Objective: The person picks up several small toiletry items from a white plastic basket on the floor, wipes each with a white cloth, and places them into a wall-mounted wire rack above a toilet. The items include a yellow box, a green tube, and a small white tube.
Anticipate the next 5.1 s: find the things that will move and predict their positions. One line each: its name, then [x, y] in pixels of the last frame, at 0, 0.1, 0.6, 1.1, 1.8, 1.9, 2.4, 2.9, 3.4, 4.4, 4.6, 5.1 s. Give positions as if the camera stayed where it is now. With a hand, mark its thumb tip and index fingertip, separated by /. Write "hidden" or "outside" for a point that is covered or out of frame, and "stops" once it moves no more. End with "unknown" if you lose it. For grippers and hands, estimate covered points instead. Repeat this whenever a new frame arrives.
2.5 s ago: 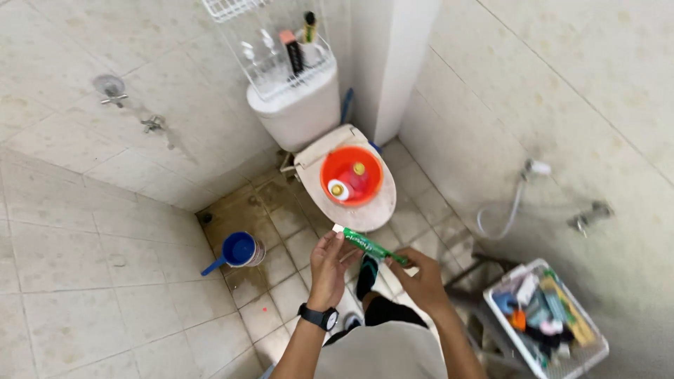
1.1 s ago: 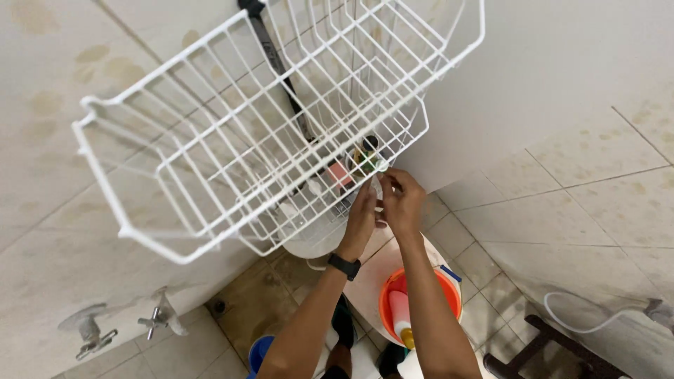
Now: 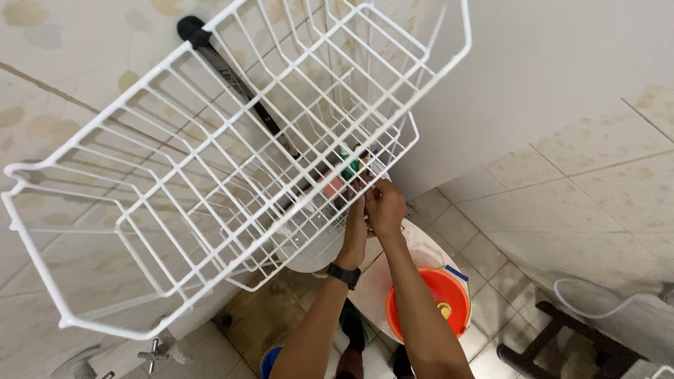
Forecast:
left hand: [360, 189]/[368, 189] [362, 199]/[365, 191] [406, 349]/[410, 341] outside outside outside outside outside outside outside outside outside
right hand: [366, 186]/[366, 182] [369, 196]/[371, 189] [449, 373]/[441, 363] outside outside outside outside outside outside outside outside outside

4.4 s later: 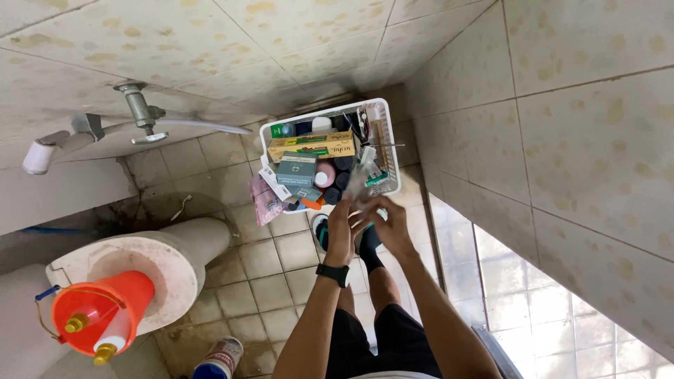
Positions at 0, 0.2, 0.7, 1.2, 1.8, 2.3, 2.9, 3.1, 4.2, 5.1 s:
white wiping cloth: [357, 186] [341, 196] [332, 212] [345, 247] outside outside outside outside outside outside
green and white disposable razor: [376, 179] [376, 179] [365, 179] [378, 213] outside outside outside outside outside hidden
left hand: [348, 200]/[355, 195] [344, 204]/[344, 201] [335, 218]/[336, 218] [331, 241]/[344, 241] outside outside outside outside outside outside
right hand: [368, 206]/[363, 204] [379, 197]/[373, 193] [369, 182]/[365, 176] [379, 245]/[369, 232] outside outside outside outside outside outside

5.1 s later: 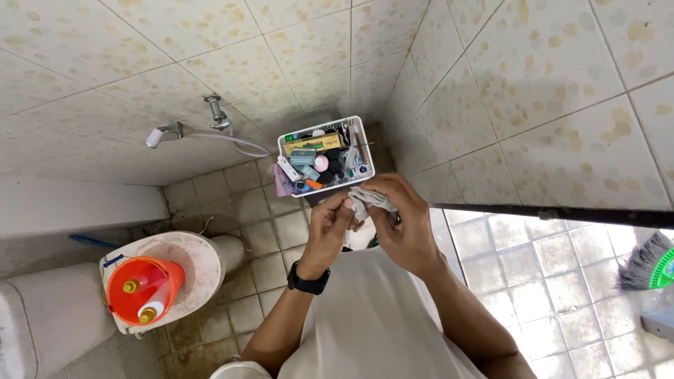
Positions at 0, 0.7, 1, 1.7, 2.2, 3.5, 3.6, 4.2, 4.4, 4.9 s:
white wiping cloth: [370, 201] [381, 196] [376, 197] [375, 200] [373, 203] [370, 207] [377, 204] [359, 212] [353, 227] [350, 232]
green and white disposable razor: hidden [357, 189] [348, 211] [354, 216] [363, 225] [350, 210] [349, 209] [345, 205] [334, 198] [328, 205]
left hand: [352, 204]/[363, 207] [362, 197]/[363, 191] [366, 201]/[368, 193] [358, 199]/[363, 191] [368, 201]/[374, 196] [343, 195]/[345, 192] [343, 195]/[347, 194] [339, 186]/[346, 185] [326, 179]/[332, 180] [317, 173]/[316, 168]
right hand: [374, 199]/[363, 183] [375, 195]/[370, 179] [374, 196]/[364, 182] [377, 194]/[371, 183] [379, 198]/[366, 187] [358, 199]/[359, 188] [367, 199]/[367, 188] [351, 207]/[345, 195] [345, 223]/[337, 213] [346, 227]/[337, 214]

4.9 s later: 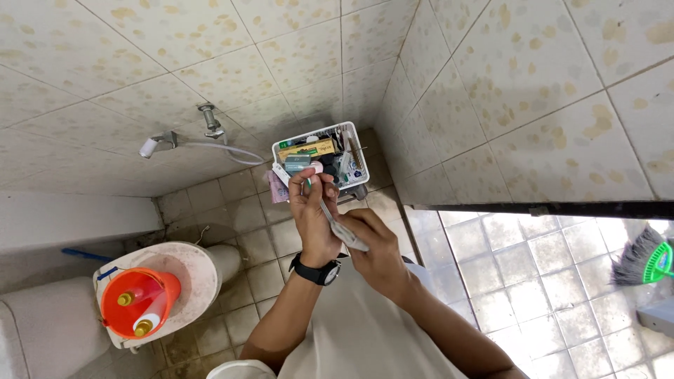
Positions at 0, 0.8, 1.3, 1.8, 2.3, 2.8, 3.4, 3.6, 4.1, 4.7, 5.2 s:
white wiping cloth: [348, 234] [347, 238] [341, 231] [360, 204] [366, 231] [363, 208] [378, 205] [370, 205] [371, 199] [391, 192] [387, 198]
green and white disposable razor: [324, 208] [334, 199] [333, 198] [353, 219] [337, 213] [345, 223] [344, 229] [345, 229] [343, 216] [360, 212] [366, 207]
left hand: [313, 177]/[312, 173] [330, 189]/[334, 181] [330, 188]/[333, 179] [347, 201]/[349, 189] [330, 192]/[337, 173] [350, 202]/[358, 199] [350, 197]/[355, 201] [351, 199]/[357, 194] [363, 205]/[358, 194] [373, 211]/[371, 198] [368, 213]/[369, 201]
right hand: [343, 230]/[333, 217] [353, 231]/[331, 224] [352, 229]/[331, 218] [360, 202]/[355, 190] [375, 231]/[356, 220] [368, 210]/[353, 193] [367, 204]/[367, 191] [367, 203]/[362, 190] [373, 201]/[365, 185] [380, 191]/[372, 181] [377, 205]/[368, 190]

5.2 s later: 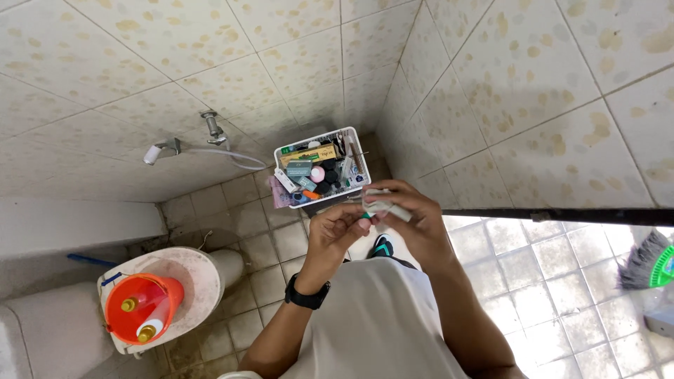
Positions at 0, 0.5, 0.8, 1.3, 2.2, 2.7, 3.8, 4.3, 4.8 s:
white wiping cloth: [386, 205] [388, 206] [377, 216] [364, 202] [366, 193] [377, 206] [336, 226] [330, 208] [299, 228]
green and white disposable razor: [366, 215] [362, 216] [356, 214] [342, 209] [341, 215] [349, 222] [325, 200] [321, 212] [293, 199]
left hand: [368, 220]/[369, 208] [357, 216]/[364, 206] [354, 217]/[351, 203] [346, 211]/[340, 198] [340, 209]/[341, 194] [342, 208]/[348, 199] [311, 194]/[319, 189] [314, 199]/[318, 191] [284, 190]/[292, 185]
right hand: [377, 213]/[368, 198] [387, 189]/[375, 181] [366, 203]/[360, 210] [363, 205]/[358, 191] [381, 194]/[377, 182] [373, 208]/[377, 193] [340, 231]/[332, 224] [319, 203]/[318, 195] [305, 232]/[297, 220]

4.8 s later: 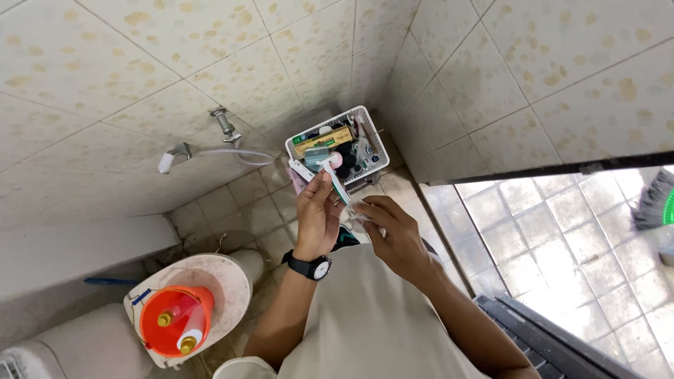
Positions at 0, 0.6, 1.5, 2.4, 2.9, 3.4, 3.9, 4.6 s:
white wiping cloth: [357, 215] [355, 193] [339, 228] [363, 185] [407, 154] [414, 134] [397, 148] [364, 136]
green and white disposable razor: [338, 186] [352, 212] [334, 191] [345, 202] [375, 182] [387, 152] [379, 156] [365, 180]
left hand: [328, 177]/[333, 171] [346, 192]/[351, 185] [325, 183]/[331, 173] [346, 187]/[348, 177] [379, 167]/[380, 161] [393, 156]/[395, 150] [379, 159]/[378, 155] [357, 172]/[355, 172]
right hand: [363, 217]/[355, 207] [359, 190]/[354, 184] [348, 229]/[338, 223] [351, 182]/[350, 177] [396, 151]/[390, 147] [401, 139]/[393, 133] [390, 140]/[386, 142] [373, 151]/[368, 143]

